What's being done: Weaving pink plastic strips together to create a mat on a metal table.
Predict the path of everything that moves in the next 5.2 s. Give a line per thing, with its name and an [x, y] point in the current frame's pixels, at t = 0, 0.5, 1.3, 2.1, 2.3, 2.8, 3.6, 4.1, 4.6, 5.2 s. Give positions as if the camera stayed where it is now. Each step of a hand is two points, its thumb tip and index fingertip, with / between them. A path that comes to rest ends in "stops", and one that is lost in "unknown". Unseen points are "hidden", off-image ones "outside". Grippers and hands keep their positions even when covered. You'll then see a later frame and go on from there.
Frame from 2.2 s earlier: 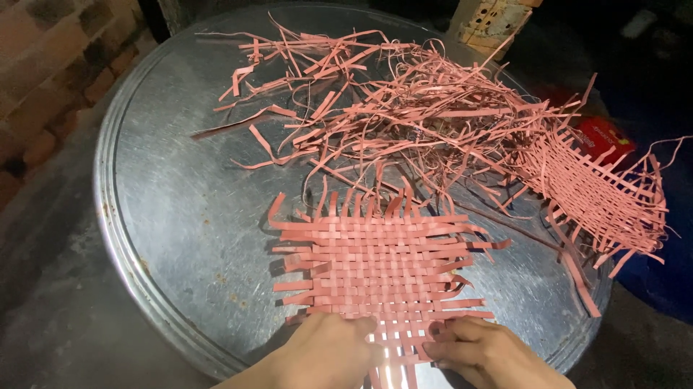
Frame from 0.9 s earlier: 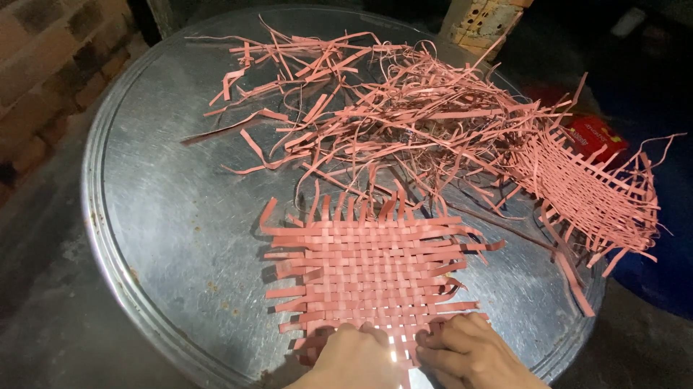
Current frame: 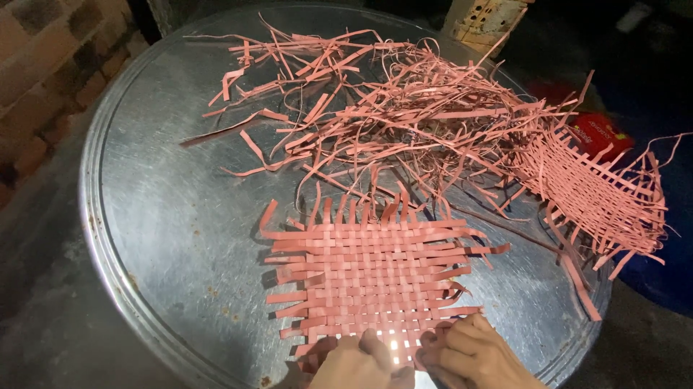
left hand: [400, 370]/[360, 335] [383, 382]/[398, 371] [387, 384]/[400, 367] outside/[392, 363] [384, 380]/[386, 360] [374, 357]/[371, 355] [310, 384]/[303, 386] [320, 376]/[298, 387] [330, 373]/[317, 369] [335, 361]/[327, 365]
right hand: [426, 363]/[422, 358] [430, 369]/[420, 361] [428, 365]/[420, 357] [432, 363]/[424, 353] [426, 371]/[418, 344] [390, 334]/[385, 333] [356, 379]/[352, 369] [352, 381]/[354, 371] [360, 371]/[367, 371] [361, 367]/[354, 347]

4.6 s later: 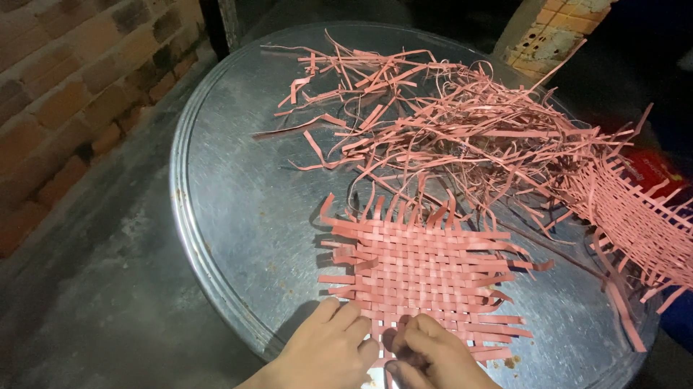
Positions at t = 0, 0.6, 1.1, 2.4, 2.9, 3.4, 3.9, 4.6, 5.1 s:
short pink plastic strip: [314, 146] [314, 146] [314, 146] hidden [362, 107] [374, 97] [378, 114] stops
left hand: [369, 356]/[358, 350] [375, 345]/[367, 348] [390, 344]/[379, 346] [325, 149]/[330, 151] [345, 118]/[333, 127] [366, 115]/[358, 121] [353, 148]/[338, 153] [373, 227]/[348, 229] [343, 237]/[332, 237]
right hand: [395, 361]/[403, 361] [397, 357]/[391, 339] [420, 340]/[411, 324] [546, 252]/[536, 254] [546, 255]/[537, 254] [540, 258]/[532, 255] [547, 258]/[540, 255] [538, 256]/[527, 257] [531, 183]/[527, 180]

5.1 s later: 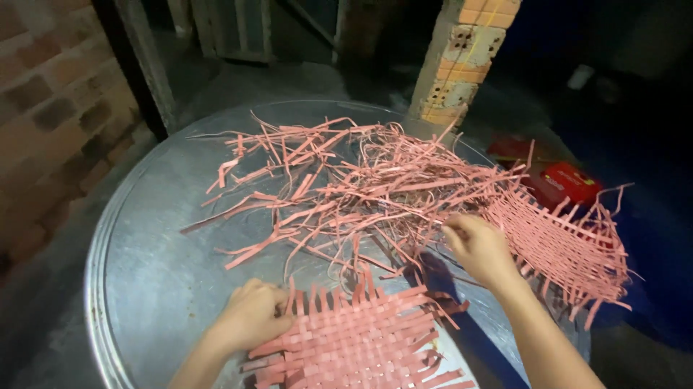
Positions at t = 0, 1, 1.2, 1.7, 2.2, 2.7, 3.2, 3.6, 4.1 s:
pink woven mat of wide strips: [357, 351] [363, 317] [363, 317] [363, 317] [363, 317] [363, 317] [348, 366] [355, 368] hidden
long pink plastic strip: hidden hidden hidden hidden hidden hidden [383, 277] [371, 271] [428, 253]
tangled pile of pink strips: [395, 186] [382, 179] [385, 180] [397, 175] [393, 175] [390, 184] stops
left hand: [284, 317]/[272, 319] [291, 239]/[280, 253] [281, 180]/[286, 181] [295, 174]/[304, 168] [266, 171]/[288, 173] [290, 187]/[293, 197] outside outside unknown
right hand: [445, 231]/[443, 227] [399, 216]/[389, 205] [405, 226]/[386, 209] [405, 226]/[386, 214] [406, 229]/[385, 201] [381, 241]/[377, 194] [393, 283]/[387, 274] [372, 279]/[380, 290] [431, 267]/[437, 272]

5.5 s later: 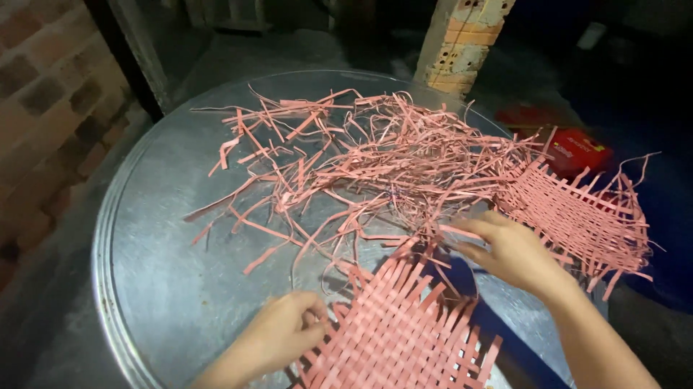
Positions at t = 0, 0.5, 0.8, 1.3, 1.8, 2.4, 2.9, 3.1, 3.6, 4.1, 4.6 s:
pink woven mat of wide strips: [390, 340] [379, 353] [373, 361] [362, 374] [353, 370] stops
long pink plastic strip: [463, 232] [486, 294] [474, 297] [462, 311] [432, 314] [427, 307] [426, 310] [420, 307] [431, 307] [430, 305] [424, 309]
right hand: [457, 246]/[447, 225] [481, 293]/[469, 275] [476, 297]/[458, 290] [456, 320]/[464, 321] [425, 330]/[430, 330] [421, 323]/[431, 327] [417, 326]/[429, 325] [424, 318]/[422, 312] [429, 333]/[427, 335] [422, 341]/[430, 338] [435, 339]/[436, 340]

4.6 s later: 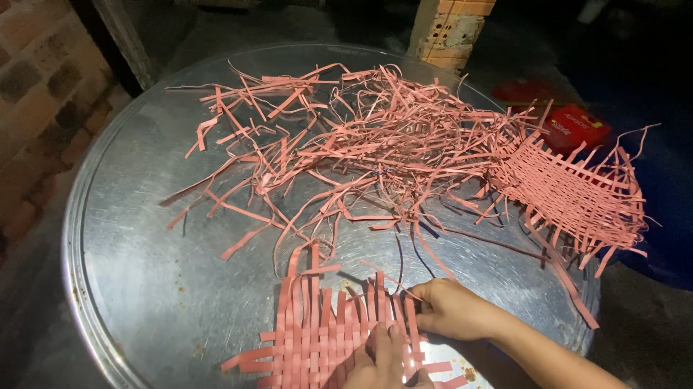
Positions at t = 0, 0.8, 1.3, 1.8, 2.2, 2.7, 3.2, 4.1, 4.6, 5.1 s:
long pink plastic strip: [409, 292] [409, 294] [414, 291] [409, 292] [406, 274] [420, 281] [414, 277] [416, 278] [413, 281] [418, 287]
left hand: [394, 368]/[421, 358] [425, 361]/[408, 350] [421, 370]/[422, 362] [409, 354]/[401, 333] [414, 356]/[408, 336] [421, 357]/[417, 332] [413, 358]/[415, 342] [415, 366]/[415, 345] [417, 365]/[417, 346] [411, 362]/[413, 348]
right hand: [421, 322]/[421, 323] [420, 320]/[427, 320] [422, 293]/[421, 311] [413, 305]/[407, 300] [406, 306]/[411, 308] [423, 304]/[426, 306] [411, 303]/[419, 305] [410, 301]/[421, 307] [423, 302]/[427, 308] [413, 301]/[429, 308]

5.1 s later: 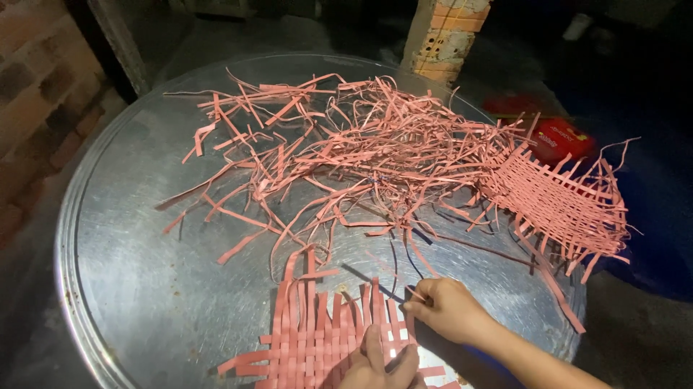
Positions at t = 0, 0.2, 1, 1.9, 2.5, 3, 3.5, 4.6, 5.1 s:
long pink plastic strip: [413, 291] [417, 290] [415, 296] [409, 296] [409, 295] [405, 294] [396, 279] [378, 278] [375, 305]
left hand: [406, 365]/[408, 351] [417, 369]/[416, 363] [386, 326]/[392, 320] [408, 338]/[405, 330] [402, 383]/[421, 379] [408, 382]/[412, 378] [407, 379]/[413, 354] [393, 376]/[412, 354] [395, 373]/[412, 353]
right hand: [408, 304]/[423, 312] [411, 305]/[421, 312] [412, 304]/[425, 312] [418, 306]/[419, 312] [408, 304]/[420, 313] [403, 304]/[416, 312] [424, 290]/[405, 292] [407, 290]/[406, 298] [404, 298]/[392, 313]

